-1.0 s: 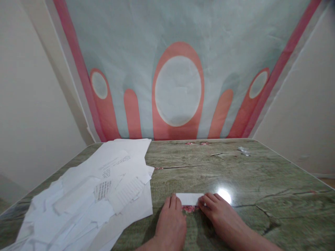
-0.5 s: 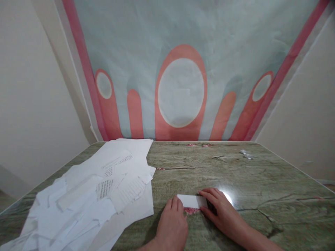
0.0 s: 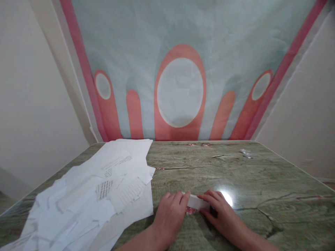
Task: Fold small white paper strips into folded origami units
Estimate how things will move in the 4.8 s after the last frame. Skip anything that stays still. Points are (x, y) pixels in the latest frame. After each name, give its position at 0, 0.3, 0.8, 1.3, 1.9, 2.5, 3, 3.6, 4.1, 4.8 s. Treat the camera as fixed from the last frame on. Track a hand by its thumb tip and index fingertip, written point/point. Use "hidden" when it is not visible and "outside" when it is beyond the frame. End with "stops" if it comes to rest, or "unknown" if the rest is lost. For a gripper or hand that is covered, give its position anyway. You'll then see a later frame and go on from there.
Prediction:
small folded white paper: (197, 203) (194, 201) (196, 207) (194, 206) (192, 197) (192, 200) (193, 200) (191, 196) stops
left hand: (184, 205)/(190, 195) (187, 209)/(193, 199) (186, 210)/(190, 206) (185, 209)/(188, 208) (191, 206)/(193, 210) (192, 216)/(189, 218) (189, 202)/(186, 206) (208, 248)/(201, 209) outside/(202, 209) unknown
right hand: (205, 210)/(198, 200) (202, 213)/(193, 206) (207, 209)/(195, 206) (205, 209)/(196, 209) (202, 202)/(202, 211) (202, 203)/(204, 212) (200, 199)/(206, 209) (200, 197)/(205, 206) (203, 195)/(198, 190) (199, 195)/(194, 192)

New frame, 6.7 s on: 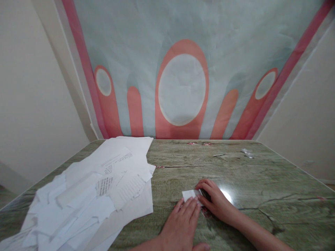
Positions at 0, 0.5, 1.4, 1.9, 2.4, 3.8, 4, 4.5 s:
left hand: (210, 250)/(202, 207) (208, 242)/(200, 207) (200, 227)/(193, 205) (199, 227)/(192, 205) (194, 221)/(188, 204) (195, 218)/(194, 203) (195, 218)/(194, 202) (193, 220)/(194, 204)
right hand: (200, 195)/(196, 192) (199, 196)/(197, 192) (198, 208)/(191, 204) (205, 208)/(202, 206) (206, 208)/(203, 206) (200, 210)/(195, 210) (201, 207)/(198, 209) (200, 201)/(201, 206)

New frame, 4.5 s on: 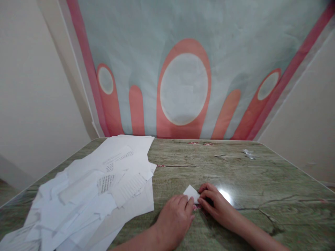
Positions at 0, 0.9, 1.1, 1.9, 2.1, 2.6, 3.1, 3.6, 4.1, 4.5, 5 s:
right hand: (200, 200)/(202, 206) (201, 199)/(202, 204) (201, 199)/(202, 204) (200, 198)/(202, 203) (200, 198)/(201, 203) (200, 199)/(202, 203) (200, 199)/(202, 203) (199, 199)/(202, 202) (199, 199)/(201, 202) (200, 199)/(201, 200) (198, 200)/(199, 192)

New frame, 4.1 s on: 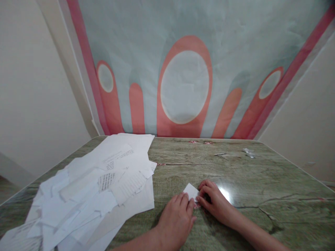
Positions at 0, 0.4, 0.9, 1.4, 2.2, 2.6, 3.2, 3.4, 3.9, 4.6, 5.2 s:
left hand: (196, 218)/(194, 202) (196, 218)/(194, 202) (197, 218)/(195, 201) (197, 218)/(194, 202) (191, 206)/(185, 197) (188, 201)/(191, 192) (192, 207)/(193, 205) (191, 206)/(193, 206) (191, 201)/(189, 202) (188, 203)/(189, 203) (191, 199)/(192, 202)
right hand: (199, 197)/(201, 200) (200, 197)/(201, 198) (199, 198)/(199, 190) (206, 197)/(203, 185) (201, 211)/(194, 203) (201, 211)/(194, 202) (200, 211)/(193, 201) (201, 211)/(193, 202) (202, 209)/(194, 203) (204, 210)/(193, 202) (211, 213)/(193, 201)

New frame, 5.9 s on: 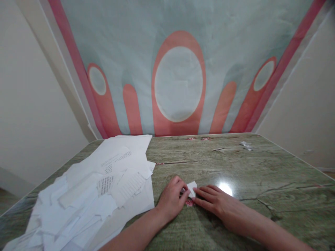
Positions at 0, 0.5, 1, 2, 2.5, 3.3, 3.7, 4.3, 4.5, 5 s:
left hand: (188, 192)/(188, 193) (188, 192)/(189, 191) (188, 193)/(189, 191) (191, 202)/(193, 196) (191, 217)/(191, 195) (185, 194)/(184, 188) stops
right hand: (213, 211)/(192, 201) (213, 212)/(192, 201) (209, 211)/(191, 201) (205, 210)/(191, 200) (205, 210)/(191, 200) (203, 209)/(191, 200) (200, 206)/(189, 199) (199, 201)/(188, 197) stops

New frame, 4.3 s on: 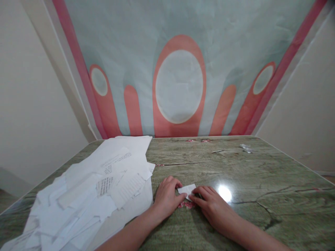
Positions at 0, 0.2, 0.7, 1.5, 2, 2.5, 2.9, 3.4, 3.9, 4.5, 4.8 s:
left hand: (184, 195)/(182, 189) (183, 195)/(181, 189) (183, 195)/(182, 188) (182, 196)/(181, 189) (184, 197)/(188, 187) (186, 198)/(190, 190) (186, 198)/(190, 190) (185, 198)/(187, 187) stops

